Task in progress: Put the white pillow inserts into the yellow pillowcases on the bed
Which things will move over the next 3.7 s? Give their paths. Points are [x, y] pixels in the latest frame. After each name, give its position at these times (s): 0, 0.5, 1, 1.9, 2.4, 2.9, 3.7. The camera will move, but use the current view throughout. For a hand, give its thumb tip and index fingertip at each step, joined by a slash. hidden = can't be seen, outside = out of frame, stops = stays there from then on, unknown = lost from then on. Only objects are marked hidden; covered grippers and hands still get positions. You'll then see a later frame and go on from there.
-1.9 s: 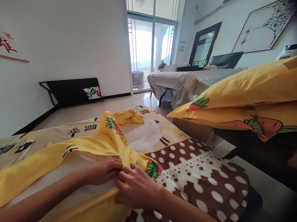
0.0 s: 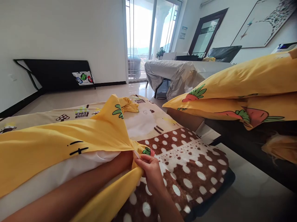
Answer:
yellow carrot-print pillowcase: [79, 151] [75, 153] [80, 149] [83, 147] [81, 149] [78, 148] [84, 144]
white pillow insert: hidden hidden [64, 176] [69, 177] [66, 177] [62, 177] [72, 172]
right hand: [135, 158]/[134, 162] [141, 162]/[135, 161] [143, 166]/[139, 165] [142, 161]/[139, 160] [138, 167]/[137, 158] [143, 155]/[137, 158] [143, 163]/[139, 161]

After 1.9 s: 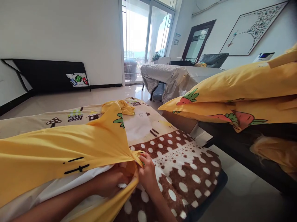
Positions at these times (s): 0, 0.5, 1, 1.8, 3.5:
white pillow insert: [58, 188] [54, 188] [49, 189] [61, 183] hidden
left hand: [129, 191]/[128, 195] [115, 194]/[129, 196] [131, 181]/[141, 178] [128, 178]/[140, 170] unknown
right hand: [138, 167]/[135, 166] [133, 173]/[133, 163] [138, 160]/[133, 164] [139, 169]/[134, 167] [136, 161]/[134, 159]

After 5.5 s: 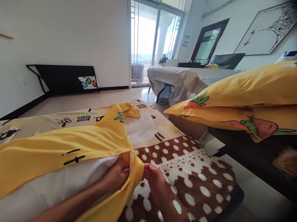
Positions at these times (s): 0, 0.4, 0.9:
yellow carrot-print pillowcase: [77, 154] [78, 153] [85, 174]
white pillow insert: [58, 184] [57, 183] [31, 180]
left hand: [138, 172]/[141, 176] [136, 172]/[139, 175] [96, 128]/[111, 130]
right hand: [148, 166]/[141, 168] [132, 177]/[130, 173] [143, 156]/[141, 154]

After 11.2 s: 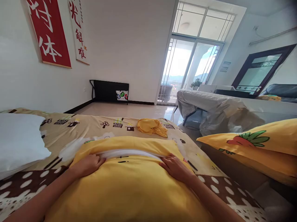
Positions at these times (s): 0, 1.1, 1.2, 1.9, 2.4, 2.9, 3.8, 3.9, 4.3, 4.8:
yellow carrot-print pillowcase: [125, 182] [119, 181] [118, 182] [127, 178] [137, 174] [143, 169] [138, 173] stops
left hand: [105, 159]/[97, 169] [83, 160]/[86, 159] [82, 160]/[86, 158] [85, 164]/[88, 166] [155, 155]/[159, 159] [175, 157]/[173, 159] [173, 164]/[174, 165] [173, 165]/[173, 166] [173, 162]/[172, 165] [174, 162]/[172, 164]

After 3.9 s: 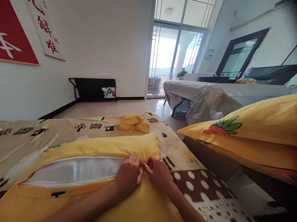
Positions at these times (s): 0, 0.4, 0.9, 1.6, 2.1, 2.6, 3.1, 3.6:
yellow carrot-print pillowcase: [93, 188] [93, 187] [94, 188] [95, 188] [98, 198] [95, 197] [91, 203] [79, 202]
left hand: [139, 169]/[140, 169] [141, 165]/[140, 168] [142, 164]/[142, 167] [141, 163]/[140, 165] [127, 160]/[127, 164] [109, 163]/[109, 165] [95, 161]/[94, 166] [42, 169]/[38, 176]
right hand: [144, 162]/[146, 169] [146, 164]/[145, 167] [148, 167]/[144, 167] [146, 166]/[144, 171] [143, 167]/[141, 169] [132, 171]/[130, 175] [100, 174]/[99, 175] [98, 173]/[96, 175]

